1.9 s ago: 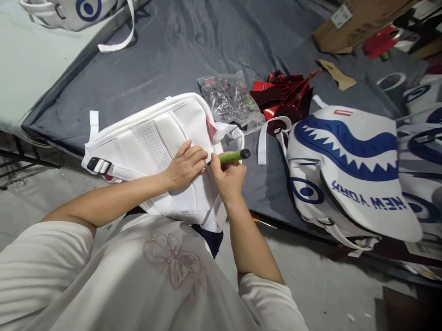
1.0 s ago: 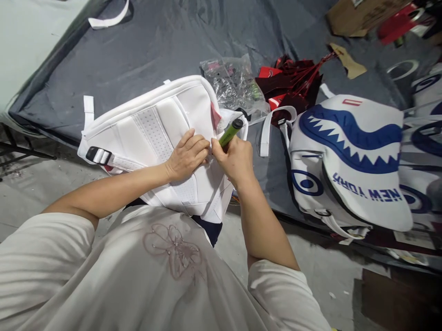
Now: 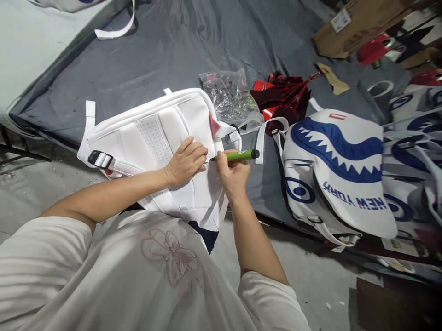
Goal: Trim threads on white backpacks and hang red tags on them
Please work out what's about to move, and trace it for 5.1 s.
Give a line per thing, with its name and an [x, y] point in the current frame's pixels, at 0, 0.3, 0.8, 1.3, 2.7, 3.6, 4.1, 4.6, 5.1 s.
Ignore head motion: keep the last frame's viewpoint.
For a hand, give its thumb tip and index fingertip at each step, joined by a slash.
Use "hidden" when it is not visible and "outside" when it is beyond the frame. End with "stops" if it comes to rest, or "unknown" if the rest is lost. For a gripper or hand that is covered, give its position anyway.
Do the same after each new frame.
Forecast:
white backpack: [156, 156] [160, 161] [176, 178] [178, 172] [167, 166] [182, 166] [182, 181] [200, 208] [199, 204]
green thread-trimming tool: [238, 156] [224, 153] [219, 143] [218, 139] [232, 153] hidden hidden [230, 203] [208, 191]
left hand: [209, 168]/[203, 161] [205, 163]/[203, 159] [204, 160]/[206, 154] [207, 162]/[205, 153] [207, 165]/[202, 158] [203, 157]/[203, 147] [233, 212]/[224, 204] [202, 172]/[209, 166] [201, 154]/[216, 118]
right hand: [218, 151]/[217, 158] [209, 152]/[210, 160] [207, 145]/[208, 153] [208, 143]/[210, 151] [216, 150]/[215, 156] unknown

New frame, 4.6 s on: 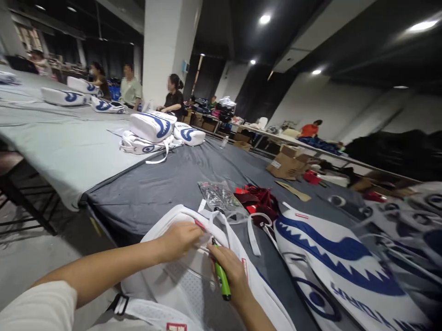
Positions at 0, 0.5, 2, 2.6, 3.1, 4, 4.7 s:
white backpack: [197, 280] [197, 287] [192, 268] [194, 265] [193, 264] [189, 262] [190, 262]
green thread-trimming tool: [221, 274] [205, 267] [207, 239] [213, 245] [211, 246] [207, 245] [206, 245]
left hand: [199, 242]/[204, 239] [199, 234]/[209, 208] [197, 232]/[205, 209] [199, 233]/[211, 206] [196, 232]/[208, 208] stops
right hand: [214, 259]/[205, 246] [201, 253]/[197, 246] [201, 241]/[202, 242] [204, 243]/[201, 241] [204, 244]/[200, 241] [202, 245]/[194, 240] [201, 245]/[195, 240]

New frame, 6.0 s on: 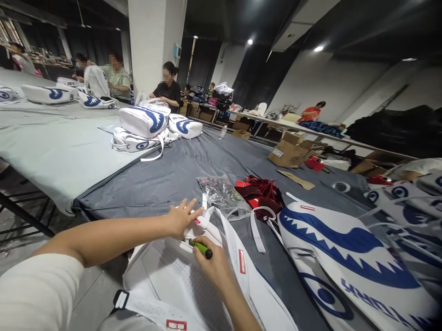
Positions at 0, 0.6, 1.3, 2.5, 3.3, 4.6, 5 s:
white backpack: [186, 280] [195, 283] [197, 282] [193, 278] [194, 276] stops
green thread-trimming tool: [202, 248] [198, 246] [195, 247] [189, 244] [189, 243] [187, 243] [185, 242]
left hand: [181, 242]/[202, 209] [177, 234]/[198, 210] [175, 231]/[181, 199] [174, 228]/[182, 201] stops
right hand: [196, 248]/[191, 243] [191, 250]/[186, 249] [187, 248]/[185, 241] [181, 240]/[178, 235] [181, 243]/[180, 236] [185, 244]/[176, 235] [185, 246]/[177, 236]

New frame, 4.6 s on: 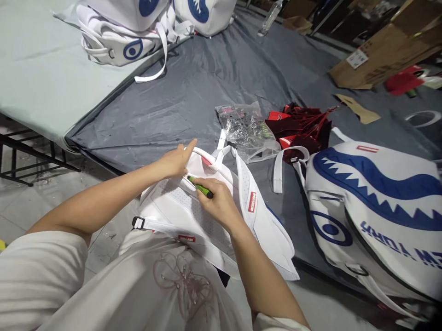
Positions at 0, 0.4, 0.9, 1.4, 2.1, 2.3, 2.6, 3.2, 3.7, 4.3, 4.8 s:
white backpack: [206, 214] [203, 214] [204, 218] [202, 216] [202, 219] [205, 218] [205, 219] [201, 220] [205, 201] [207, 200] [207, 219]
green thread-trimming tool: [201, 188] [199, 188] [201, 190] [196, 186] [194, 188] [199, 187] [198, 188] [235, 179] [243, 168] [248, 162] [302, 174]
right hand: [198, 190]/[188, 181] [198, 191]/[189, 181] [196, 190]/[189, 180] [195, 190]/[185, 181] [194, 189]/[184, 180] [195, 189]/[185, 182] [197, 190]/[186, 182] [237, 177]/[230, 170] [263, 154]/[259, 154] [252, 163]/[246, 159] [286, 168]/[277, 167]

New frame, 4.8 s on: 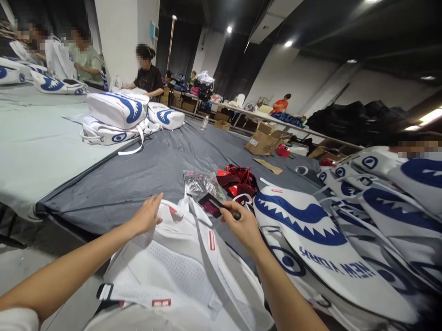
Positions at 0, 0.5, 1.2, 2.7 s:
white backpack: [180, 271] [176, 275] [173, 270] [172, 258]
green thread-trimming tool: [231, 211] [210, 232] hidden hidden
small dark card: [211, 205] [198, 220] [170, 225] hidden
left hand: [159, 217]/[161, 194] [162, 228]/[165, 228] [149, 235]/[140, 212] [146, 233]/[144, 216]
right hand: [221, 209]/[219, 208] [196, 227]/[194, 219] [181, 227]/[175, 228] unknown

